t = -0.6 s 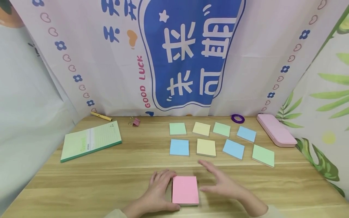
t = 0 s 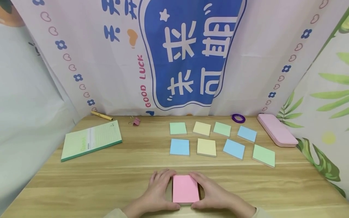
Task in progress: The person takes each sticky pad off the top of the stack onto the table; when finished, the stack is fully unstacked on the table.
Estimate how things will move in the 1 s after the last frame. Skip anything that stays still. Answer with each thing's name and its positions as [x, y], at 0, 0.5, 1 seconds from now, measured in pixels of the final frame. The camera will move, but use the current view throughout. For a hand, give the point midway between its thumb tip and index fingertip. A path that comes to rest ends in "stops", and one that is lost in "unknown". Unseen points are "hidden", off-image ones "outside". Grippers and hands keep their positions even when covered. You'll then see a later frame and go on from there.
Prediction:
pink sticky note pad: [185, 188] [204, 174] [225, 180]
right hand: [185, 187] [204, 174] [222, 178]

